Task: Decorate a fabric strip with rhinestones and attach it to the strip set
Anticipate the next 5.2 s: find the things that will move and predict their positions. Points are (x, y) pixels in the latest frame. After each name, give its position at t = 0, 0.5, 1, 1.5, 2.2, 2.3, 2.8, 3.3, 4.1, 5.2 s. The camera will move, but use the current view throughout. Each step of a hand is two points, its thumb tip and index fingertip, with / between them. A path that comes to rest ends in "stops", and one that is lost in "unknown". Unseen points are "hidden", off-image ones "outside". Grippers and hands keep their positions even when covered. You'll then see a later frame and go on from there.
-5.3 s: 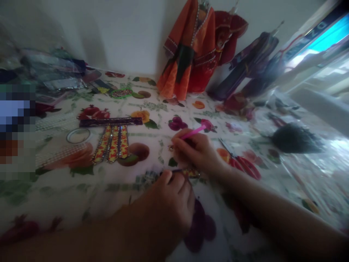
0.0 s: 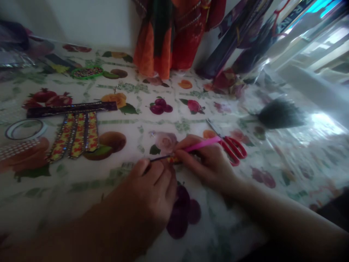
pink rhinestone picker pen: (200, 145) (195, 150) (206, 136) (189, 119) (189, 107) (189, 106) (185, 108) (192, 104) (185, 106) (186, 125)
left hand: (172, 191)/(175, 171) (173, 191)/(175, 171) (172, 190)/(173, 174) (174, 193)/(171, 178) (175, 189)/(174, 174) (175, 189)/(176, 174) (182, 182)/(183, 158) (175, 172)/(174, 162) (176, 185)/(178, 173) (177, 188)/(177, 179)
right hand: (178, 153)/(174, 154) (176, 156)/(172, 155) (184, 142)/(182, 147) (170, 131)/(167, 132) (173, 110)/(171, 116) (176, 107)/(173, 113) (178, 104)/(176, 108) (181, 106)/(176, 114) (172, 106)/(168, 112) (168, 136)/(169, 141)

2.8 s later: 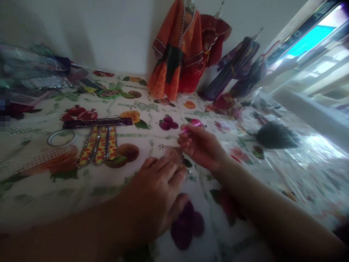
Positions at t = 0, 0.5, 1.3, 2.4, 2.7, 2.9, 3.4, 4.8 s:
pink rhinestone picker pen: (191, 128) (198, 126) (192, 127) (192, 142) (187, 146) (186, 147) (192, 139) (211, 138)
left hand: (188, 193)/(188, 171) (182, 183)/(180, 174) (182, 196)/(184, 185) (184, 198)/(183, 191) (184, 198)/(182, 192) stops
right hand: (185, 124)/(184, 128) (188, 127)/(184, 132) (181, 127)/(177, 131) (177, 151)/(176, 155) (175, 153)/(174, 155) (174, 154)/(172, 155) (177, 148)/(176, 153) (189, 145)/(186, 152)

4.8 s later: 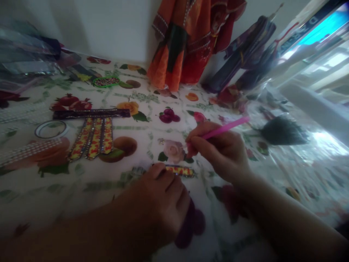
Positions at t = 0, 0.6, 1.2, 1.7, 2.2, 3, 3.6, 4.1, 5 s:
pink rhinestone picker pen: (218, 131) (199, 147) (200, 130) (196, 126) (202, 161) (229, 126) (237, 112) (206, 123) (185, 140)
yellow patterned fabric strip with dark edging: (176, 170) (182, 182) (181, 181) (182, 179) (178, 178) (180, 177) (181, 175) stops
left hand: (184, 197)/(182, 190) (191, 225)/(191, 211) (190, 225)/(190, 209) (187, 219)/(188, 206) (187, 216)/(188, 203) unknown
right hand: (192, 139)/(189, 146) (192, 143)/(186, 167) (194, 122)/(182, 141) (191, 119)/(182, 137) (196, 161)/(200, 189) (226, 114)/(216, 140) (236, 101)/(228, 121) (202, 115)/(195, 129) (182, 131)/(169, 149)

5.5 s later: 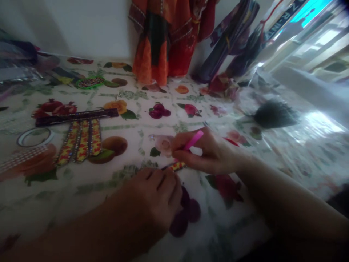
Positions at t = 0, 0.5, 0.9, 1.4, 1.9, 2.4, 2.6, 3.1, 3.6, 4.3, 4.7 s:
pink rhinestone picker pen: (191, 143) (200, 141) (199, 141) (193, 144) (193, 119) (174, 125) (173, 125) (173, 126) (172, 127) (171, 129) (174, 126)
right hand: (178, 157)/(175, 160) (181, 157)/(178, 161) (181, 156)/(179, 160) (180, 156)/(176, 159) (175, 123)/(169, 127) (159, 133)/(160, 139) (158, 134)/(159, 139) (157, 135)/(159, 141) (157, 136)/(159, 141) (156, 138)/(157, 142) (158, 134)/(159, 140)

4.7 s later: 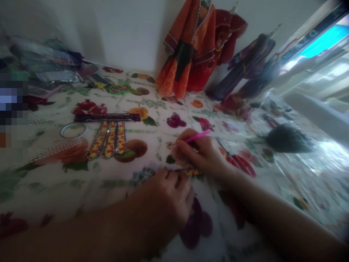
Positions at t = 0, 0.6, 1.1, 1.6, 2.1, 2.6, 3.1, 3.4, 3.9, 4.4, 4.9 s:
pink rhinestone picker pen: (195, 137) (192, 139) (193, 137) (191, 138) (195, 134) (190, 144) (188, 146) (187, 147) (209, 135) (230, 160) (222, 163)
left hand: (190, 204)/(190, 186) (189, 203)/(189, 187) (190, 202)/(190, 186) (188, 203)/(189, 187) (189, 204)/(190, 186) (187, 203)/(187, 190) (186, 202)/(186, 192) (185, 203)/(183, 194) (185, 202)/(185, 193) (182, 200)/(187, 186) (185, 202)/(192, 184)
right hand: (178, 143)/(178, 148) (176, 145)/(176, 149) (178, 142)/(178, 145) (176, 142)/(177, 147) (179, 140)/(180, 146) (174, 151)/(174, 153) (172, 152)/(172, 154) (173, 151)/(172, 154) (187, 143)/(187, 149) (204, 165)/(203, 167) (200, 168)/(198, 168)

